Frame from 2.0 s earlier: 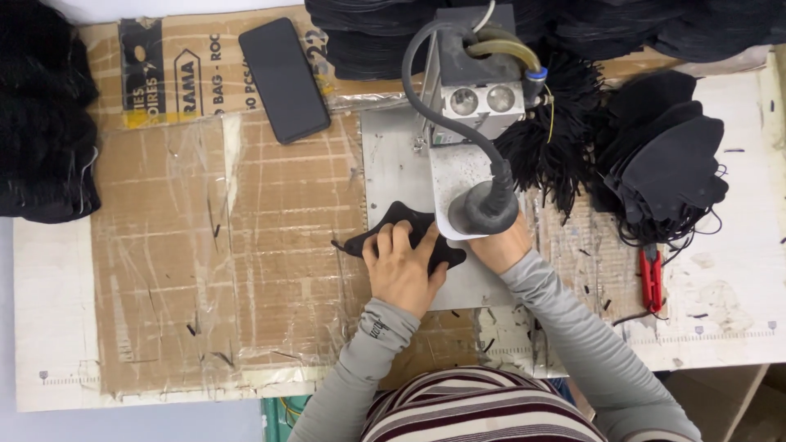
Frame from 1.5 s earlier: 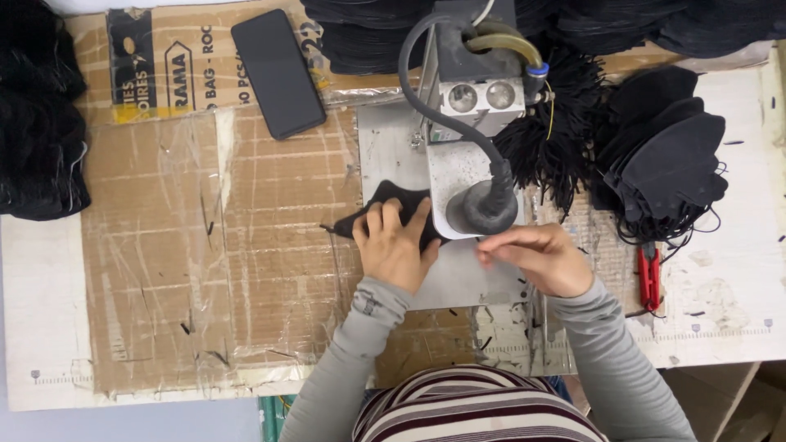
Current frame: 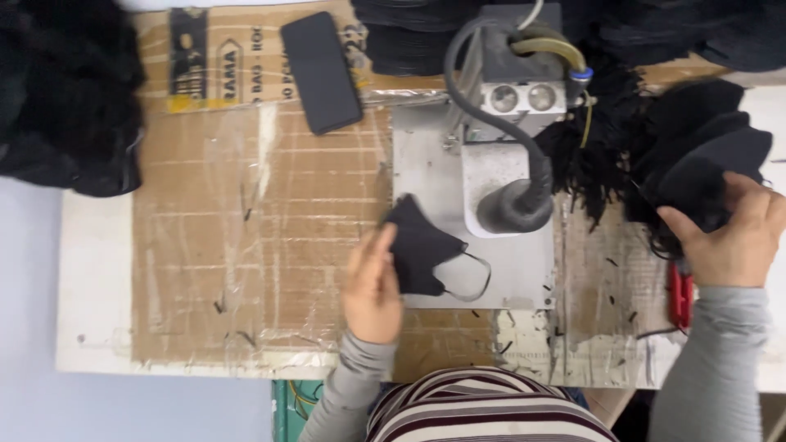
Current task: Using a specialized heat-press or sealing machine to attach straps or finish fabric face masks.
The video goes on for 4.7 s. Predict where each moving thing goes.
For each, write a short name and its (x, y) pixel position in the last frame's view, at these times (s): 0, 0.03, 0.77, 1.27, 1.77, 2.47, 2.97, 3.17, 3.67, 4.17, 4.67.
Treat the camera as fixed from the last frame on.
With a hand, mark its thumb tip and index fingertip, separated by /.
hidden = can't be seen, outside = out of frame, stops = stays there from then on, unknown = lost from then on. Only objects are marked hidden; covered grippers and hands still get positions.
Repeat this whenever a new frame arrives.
black fabric face mask: (418, 246) (402, 244) (331, 217) (310, 238) stops
black fabric face mask: (718, 178) (718, 178) (718, 178) (674, 174) (547, 270) (458, 252) (438, 238) (437, 239) (434, 234) (430, 220) (430, 227)
left hand: (384, 259)/(387, 222) (374, 257)/(373, 222) (313, 242)/(303, 229) unknown
right hand: (662, 212)/(716, 189) (663, 213)/(722, 186) (723, 294)/(723, 285) (642, 203)/(671, 176) (571, 306)/(579, 297) (551, 149)/(553, 143) (500, 230)/(504, 219) (496, 227)/(500, 214) (507, 229)/(508, 219) (521, 245)/(517, 231) (524, 239)/(524, 227)

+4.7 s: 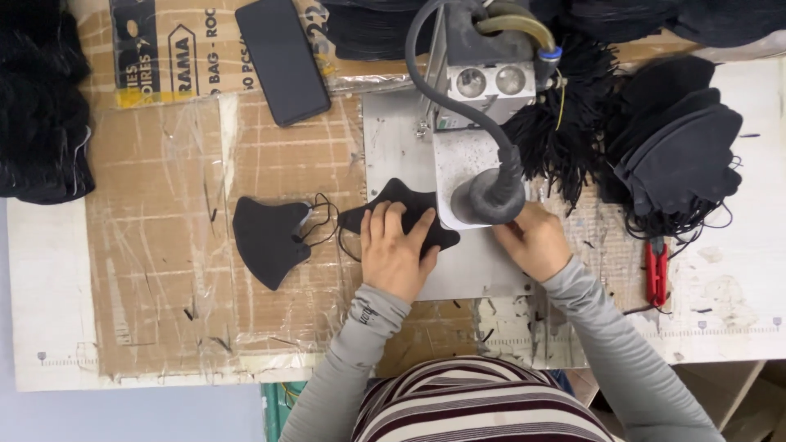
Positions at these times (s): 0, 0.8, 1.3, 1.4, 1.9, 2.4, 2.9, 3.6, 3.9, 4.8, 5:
black fabric face mask: (399, 216) (393, 199) (388, 188) (389, 187) (355, 245) (261, 242) stops
black fabric face mask: (689, 158) (689, 158) (689, 158) (689, 158) (689, 158) (640, 169) (704, 168) (457, 255) (427, 233) (406, 226) (403, 220)
left hand: (435, 249)/(430, 209) (432, 231)/(426, 191) (430, 222)/(422, 181) (431, 222)/(425, 180) (331, 265)/(317, 232) (266, 260)/(222, 231) (388, 278)/(385, 253) (439, 290)/(441, 271) (450, 256)/(444, 225) (447, 254)/(434, 214) (442, 246)/(429, 206)
right hand: (496, 224)/(495, 211) (472, 221)/(473, 206) (471, 211)/(473, 204) (469, 211)/(471, 201) (641, 199)/(689, 175) (612, 184)/(624, 173) (702, 206)/(710, 199) (520, 157)/(517, 148) (529, 139)/(533, 132) (474, 210)/(475, 200) (495, 235)/(490, 223)

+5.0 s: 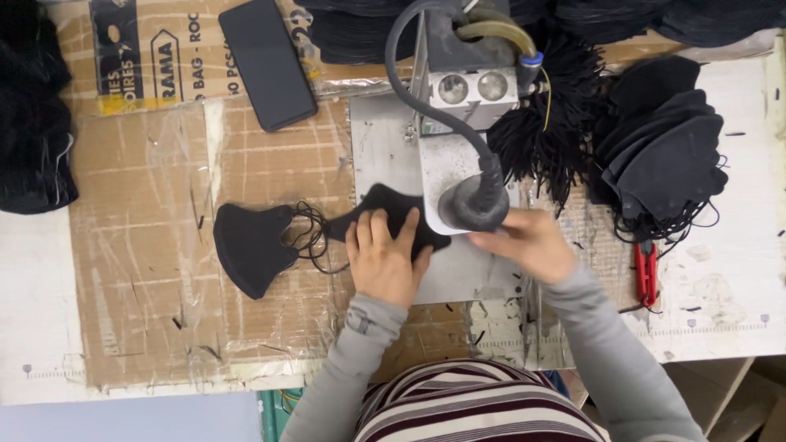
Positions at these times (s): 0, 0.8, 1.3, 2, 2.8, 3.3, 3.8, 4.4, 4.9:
black fabric face mask: (387, 223) (382, 201) (383, 200) (255, 252) (246, 244) hidden hidden hidden hidden
black fabric face mask: (673, 165) (673, 165) (673, 165) (637, 175) (332, 306) (267, 244) (265, 253) stops
black fabric face mask: hidden hidden hidden hidden (690, 155) (690, 155) (696, 161) (452, 261) (423, 242)
left hand: (428, 249)/(414, 209) (430, 227)/(411, 185) (430, 228)/(408, 183) (257, 270)/(227, 242) (301, 297)/(289, 270) (229, 260)/(217, 241) unknown
right hand: (481, 237)/(477, 226) (462, 220)/(461, 206) (467, 218)/(466, 208) (626, 202)/(648, 187) (465, 291)/(453, 260) (655, 183)/(691, 163) (654, 213)/(654, 208) (529, 176)/(525, 173) (513, 138)/(514, 128)

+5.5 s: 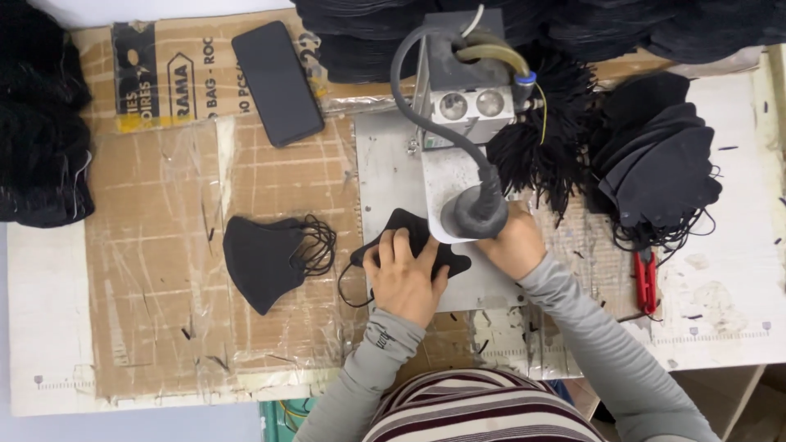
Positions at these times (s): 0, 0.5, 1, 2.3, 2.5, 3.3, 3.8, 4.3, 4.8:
black fabric face mask: (409, 248) (402, 246) (395, 226) (395, 220) (395, 218) (271, 269) stops
black fabric face mask: (671, 174) (671, 174) (671, 174) (671, 174) (671, 174) (657, 172) (584, 232) (452, 269) (419, 256)
left hand: (444, 269)/(435, 232) (438, 267)/(429, 226) (433, 247)/(419, 207) (431, 237)/(415, 198) (431, 237)/(414, 196) (272, 291)/(241, 262) (421, 307)/(415, 281) (425, 308)/(431, 294) (437, 270)/(435, 235)
right hand: (472, 231)/(473, 221) (461, 228)/(464, 215) (497, 263)/(481, 254) (469, 231)/(471, 219) (471, 230)/(472, 218) (621, 202)/(666, 174) (601, 262)/(605, 258) (509, 187)/(513, 186) (510, 199)/(508, 189)

